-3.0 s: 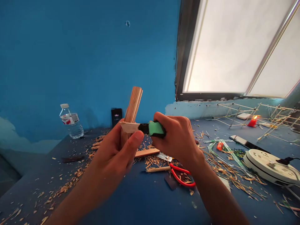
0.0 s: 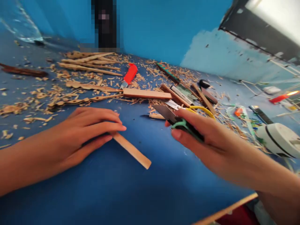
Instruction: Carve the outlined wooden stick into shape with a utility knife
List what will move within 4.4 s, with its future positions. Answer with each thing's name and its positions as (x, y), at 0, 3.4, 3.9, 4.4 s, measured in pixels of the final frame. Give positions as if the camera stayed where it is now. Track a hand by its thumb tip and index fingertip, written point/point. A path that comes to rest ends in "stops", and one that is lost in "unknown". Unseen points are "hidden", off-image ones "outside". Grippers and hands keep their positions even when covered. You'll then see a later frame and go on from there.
green and black utility knife: (180, 124) hidden hidden (154, 136)

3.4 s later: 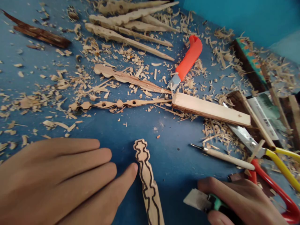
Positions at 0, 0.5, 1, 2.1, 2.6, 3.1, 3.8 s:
wooden stick with black outline: (149, 187) (149, 187) hidden outside outside outside outside
green and black utility knife: hidden hidden (216, 203) (168, 189) outside (167, 186) (165, 185)

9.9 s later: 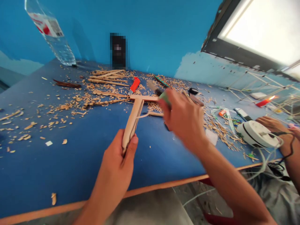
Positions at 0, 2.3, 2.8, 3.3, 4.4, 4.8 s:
wooden stick with black outline: hidden (60, 67) (90, 100) (99, 100) (130, 68) (129, 33)
green and black utility knife: (163, 98) (161, 89) (151, 93) (122, 119) (169, 38) (181, 39)
right hand: (158, 103)/(160, 102) (155, 79)/(158, 80) (148, 99)/(143, 92) (121, 126)/(118, 114) (165, 43)/(161, 49) (175, 39)/(172, 51)

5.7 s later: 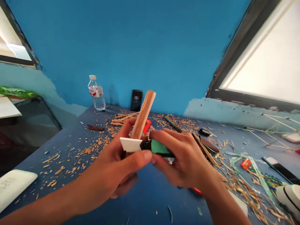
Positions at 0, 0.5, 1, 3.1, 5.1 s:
wooden stick with black outline: (137, 130) (138, 144) (149, 188) (129, 213) hidden
green and black utility knife: (154, 147) (158, 161) (175, 130) outside outside
left hand: (158, 150)/(148, 123) (167, 176)/(152, 132) (169, 198)/(157, 182) outside/(138, 190) unknown
right hand: (146, 157)/(148, 146) (149, 175)/(155, 159) (173, 138)/(176, 139) outside outside

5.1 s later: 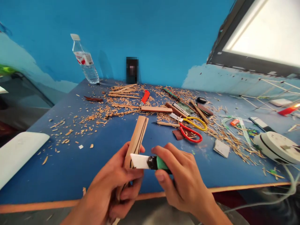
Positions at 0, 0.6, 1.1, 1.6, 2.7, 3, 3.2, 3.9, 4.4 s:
wooden stick with black outline: hidden (135, 132) (137, 130) (145, 70) (153, 98) (145, 96) (146, 84) (138, 81) (145, 86)
green and black utility knife: (157, 162) (149, 131) (185, 77) (175, 76) (172, 62) (184, 68) (185, 66) (156, 79) (152, 83)
right hand: (157, 172)/(151, 155) (141, 135)/(149, 129) (195, 57)/(179, 82) (185, 54)/(193, 90) (161, 71)/(167, 73) (178, 60)/(174, 75) (191, 41)/(178, 76) (158, 64)/(167, 88) (159, 73)/(158, 89)

